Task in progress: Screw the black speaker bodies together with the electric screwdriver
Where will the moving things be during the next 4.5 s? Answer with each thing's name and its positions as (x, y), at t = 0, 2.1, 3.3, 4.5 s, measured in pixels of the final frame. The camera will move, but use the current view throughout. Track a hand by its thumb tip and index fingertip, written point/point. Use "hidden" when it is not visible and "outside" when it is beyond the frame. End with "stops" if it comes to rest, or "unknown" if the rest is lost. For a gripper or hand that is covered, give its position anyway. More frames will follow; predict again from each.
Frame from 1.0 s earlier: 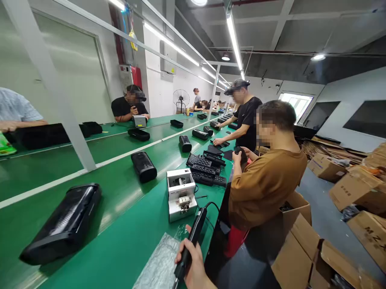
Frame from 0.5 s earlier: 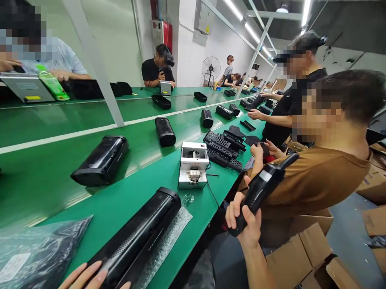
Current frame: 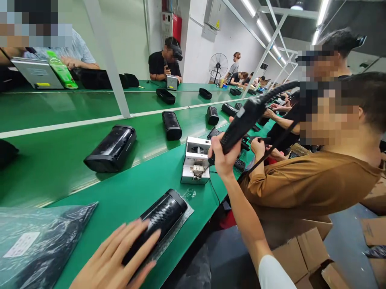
black electric screwdriver: (236, 131) (218, 167) (168, 150) (181, 187)
black speaker body with grille: (148, 233) (143, 254) (139, 251) (132, 251)
left hand: (151, 246)/(161, 218) (172, 255)/(182, 231) (174, 249)/(181, 226) (175, 247)/(181, 230)
right hand: (214, 137)/(222, 138) (168, 186)/(176, 186) (138, 178)/(146, 171) (140, 200)/(153, 201)

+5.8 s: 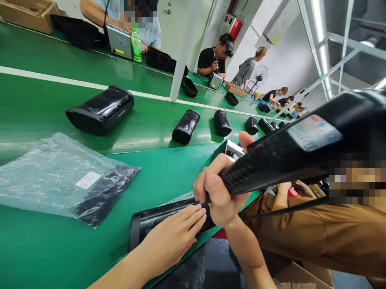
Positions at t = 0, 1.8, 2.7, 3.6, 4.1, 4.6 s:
black electric screwdriver: (286, 154) (330, 166) (306, 130) (180, 148) (246, 158) (342, 173)
black speaker body with grille: (172, 224) (171, 219) (175, 223) (179, 216) (189, 203) (166, 220)
left hand: (199, 235)/(208, 217) (191, 227)/(207, 216) (200, 238)/(208, 217) (198, 235)/(203, 223) (185, 234)/(211, 217) (181, 220)/(201, 204)
right hand: (209, 175)/(221, 155) (263, 161)/(248, 160) (220, 148)/(223, 159) (95, 185)/(126, 189) unknown

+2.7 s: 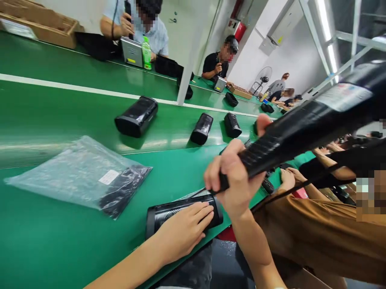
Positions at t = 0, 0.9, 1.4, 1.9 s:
black electric screwdriver: (296, 132) (191, 149) (248, 156) (333, 168)
black speaker body with grille: (184, 219) (187, 214) (197, 202) (175, 217)
left hand: (208, 234)/(215, 215) (206, 232)/(211, 221) (193, 230)/(217, 215) (189, 217)/(208, 202)
right hand: (226, 147)/(228, 157) (126, 179)/(146, 184) unknown

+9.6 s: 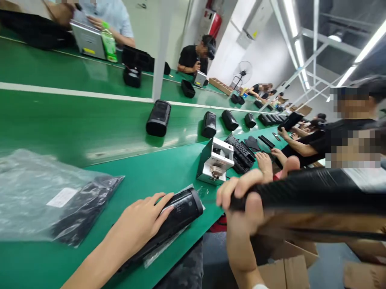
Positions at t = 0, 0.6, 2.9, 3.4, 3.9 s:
black electric screwdriver: (311, 195) (286, 151) hidden hidden (302, 264)
black speaker body with grille: (160, 227) (159, 225) (166, 224) (167, 220) (149, 234)
left hand: (165, 207)/(172, 195) (164, 206)/(171, 195) (173, 207)/(178, 197) (174, 207)/(178, 199) (168, 208)/(178, 203)
right hand: (251, 175)/(242, 184) (245, 148)/(251, 152) unknown

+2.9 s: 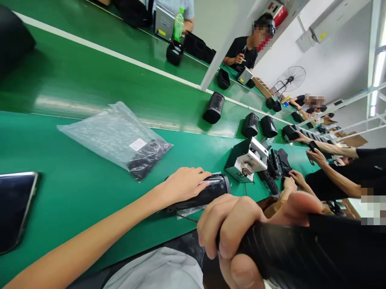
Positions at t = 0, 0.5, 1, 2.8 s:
left hand: (208, 182)/(210, 176) (209, 183)/(209, 178) (218, 178)/(218, 180) (204, 190)/(212, 180)

